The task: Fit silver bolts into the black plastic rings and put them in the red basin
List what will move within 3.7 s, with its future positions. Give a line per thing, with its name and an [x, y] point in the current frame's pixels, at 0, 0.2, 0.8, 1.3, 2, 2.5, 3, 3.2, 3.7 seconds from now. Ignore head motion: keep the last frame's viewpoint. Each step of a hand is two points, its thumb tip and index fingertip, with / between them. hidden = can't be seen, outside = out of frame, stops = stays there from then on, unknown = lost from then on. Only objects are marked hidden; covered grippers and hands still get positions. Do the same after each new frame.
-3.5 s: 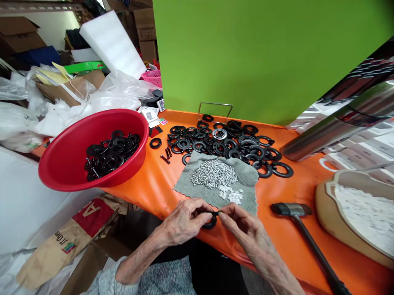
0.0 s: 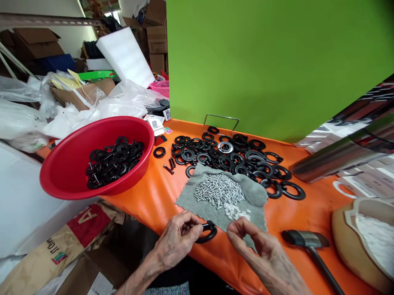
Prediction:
black plastic ring: [207, 231] [208, 232] [208, 227] [210, 238] [202, 233] [201, 239] [205, 247] [203, 248] [205, 254]
black metal pin with eyelet: [204, 225] [204, 224] hidden hidden [199, 226] [199, 232] hidden hidden hidden
left hand: [203, 225]/[204, 232] [204, 226]/[204, 231] [207, 227]/[208, 232] [205, 235]/[209, 243] [201, 224]/[198, 233] [199, 230]/[198, 238] [199, 237]/[201, 244] [200, 243]/[204, 248] [198, 245]/[205, 250]
right hand: [228, 227]/[231, 240] [232, 223]/[233, 231] [208, 243]/[209, 216] [208, 254]/[207, 228] [226, 212]/[220, 214] [225, 220]/[220, 216] [218, 250]/[215, 248] [216, 254]/[212, 255] [210, 261]/[208, 251]

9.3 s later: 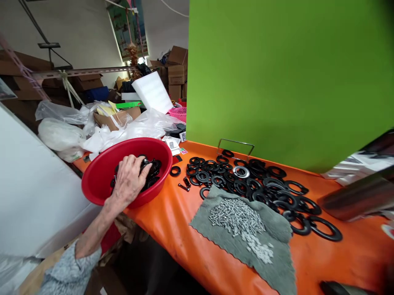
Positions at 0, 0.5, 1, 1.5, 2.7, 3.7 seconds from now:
black metal pin with eyelet: [183, 188] [183, 188] [184, 190] [210, 241] hidden [256, 287]
left hand: [149, 163]/[145, 158] [179, 193]/[185, 189] [185, 192]/[184, 194] [214, 232]/[212, 248] [209, 181]/[210, 178] [225, 289]/[218, 248]

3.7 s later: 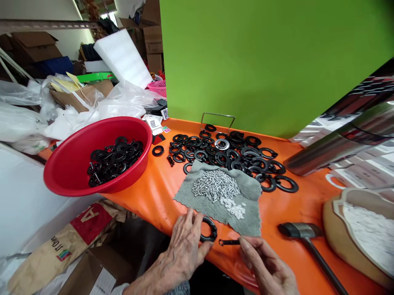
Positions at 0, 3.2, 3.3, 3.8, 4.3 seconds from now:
black metal pin with eyelet: [230, 242] [208, 229] [208, 229] [200, 220] [199, 219]
left hand: [205, 245]/[200, 214] [204, 230]/[210, 236] [203, 229]/[207, 235] [196, 222]/[197, 229] [199, 221]/[197, 228]
right hand: [240, 245]/[237, 246] [274, 246]/[270, 237] [253, 230]/[248, 223] [220, 206]/[219, 205] [220, 203]/[219, 209]

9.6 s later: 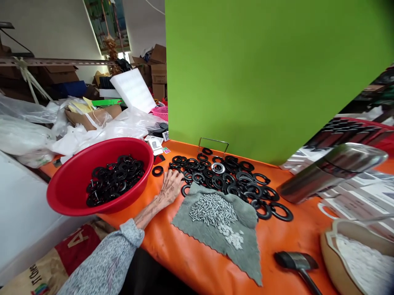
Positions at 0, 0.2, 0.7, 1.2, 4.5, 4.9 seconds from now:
black metal pin with eyelet: [176, 193] [180, 199] [194, 261] [196, 262] hidden [233, 277]
left hand: [183, 181]/[186, 182] [182, 200]/[184, 205] [202, 260]/[197, 264] [202, 256]/[201, 265] [212, 277]/[204, 244] [213, 281]/[200, 241]

